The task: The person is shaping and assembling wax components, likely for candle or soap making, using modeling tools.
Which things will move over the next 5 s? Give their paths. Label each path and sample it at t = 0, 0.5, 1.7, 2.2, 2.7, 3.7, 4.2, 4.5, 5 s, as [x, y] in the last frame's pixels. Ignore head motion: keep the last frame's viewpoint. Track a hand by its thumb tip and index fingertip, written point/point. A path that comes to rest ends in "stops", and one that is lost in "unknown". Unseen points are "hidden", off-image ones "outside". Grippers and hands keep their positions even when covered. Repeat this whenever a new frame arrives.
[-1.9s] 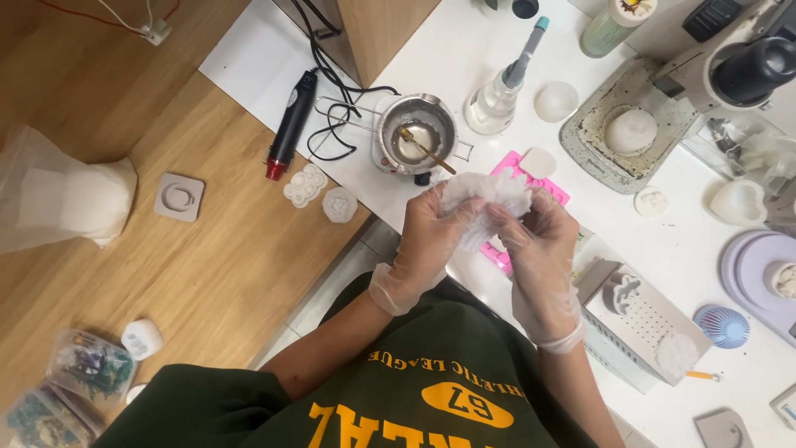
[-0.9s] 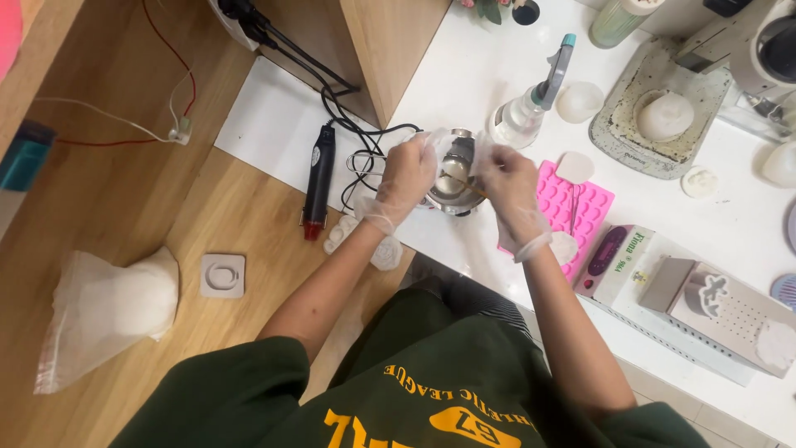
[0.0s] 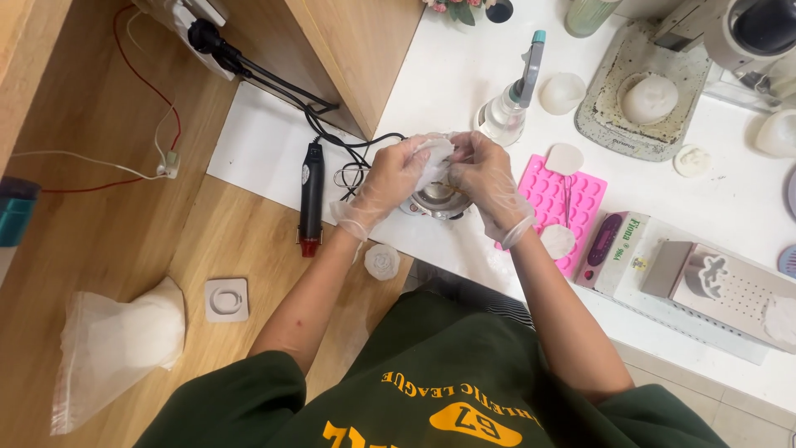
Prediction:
large translucent white wax sheet: [433, 159] [424, 162] [423, 168] [440, 177] stops
rounded white wax petal cutout: hidden hidden [496, 134] [507, 153] [484, 180] [700, 229] outside outside outside
small ragged white wax sheet: [782, 319] [782, 319] [782, 319] [782, 319] [782, 319] outside outside outside [789, 236]
left hand: [429, 150]/[437, 139] [421, 152]/[432, 145] [415, 169]/[428, 147] [427, 172]/[446, 142] [471, 186]/[477, 171] [679, 230]/[681, 201] outside outside outside/[788, 220]
right hand: [449, 171]/[451, 144] [453, 179]/[447, 150] [496, 149]/[481, 143] [521, 161]/[517, 159] [495, 198]/[492, 174] outside outside outside outside

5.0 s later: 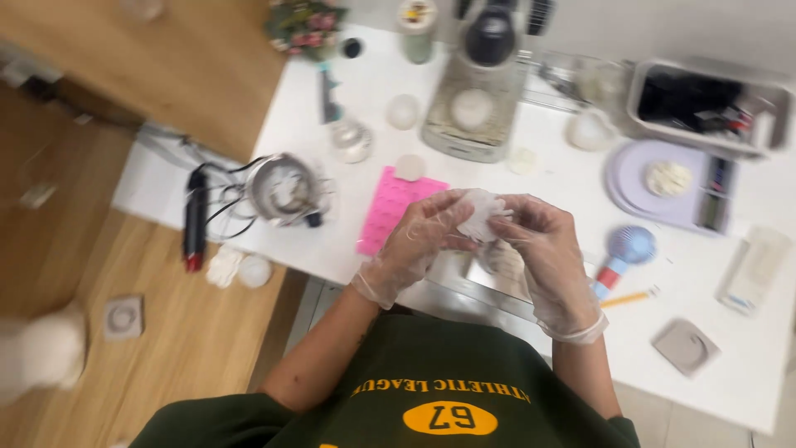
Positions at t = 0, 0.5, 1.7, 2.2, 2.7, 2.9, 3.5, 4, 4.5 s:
rounded white wax petal cutout: [530, 289] [485, 292] hidden hidden hidden hidden hidden hidden hidden
small ragged white wax sheet: [480, 214] [248, 187] hidden hidden hidden hidden hidden hidden hidden
gold stirring spoon: [305, 203] [305, 203] [278, 189] [278, 174] [280, 169] [281, 169] [301, 175] [295, 160] [301, 158]
left hand: [459, 202]/[482, 201] [261, 186]/[247, 163] [186, 256]/[183, 246] [210, 273]/[204, 266] [212, 272]/[207, 265] [212, 273]/[207, 265] [217, 274]/[212, 265] [228, 198]/[208, 160] [253, 203]/[248, 177]
right hand: [496, 224]/[492, 209] [340, 230]/[345, 211] [279, 180]/[280, 175] [280, 173]/[276, 168] [278, 171]/[270, 167] [279, 170]/[276, 168] [301, 175]/[299, 172] [297, 159]/[302, 156] [307, 143]/[304, 141]

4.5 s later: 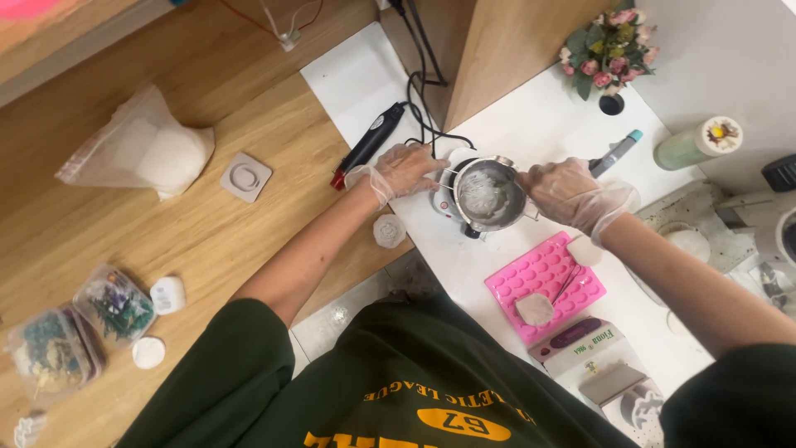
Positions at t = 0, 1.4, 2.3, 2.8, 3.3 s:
gold stirring spoon: [507, 187] [506, 218] [503, 225] [499, 223] [479, 205]
left hand: [436, 191]/[447, 165] [435, 211]/[437, 186] [433, 208]/[435, 182] [430, 208]/[435, 182] [427, 204]/[433, 179]
right hand: [538, 187]/[533, 181] [541, 212]/[551, 221] [514, 222]/[531, 228] [512, 230]/[498, 232] [490, 217]/[480, 211]

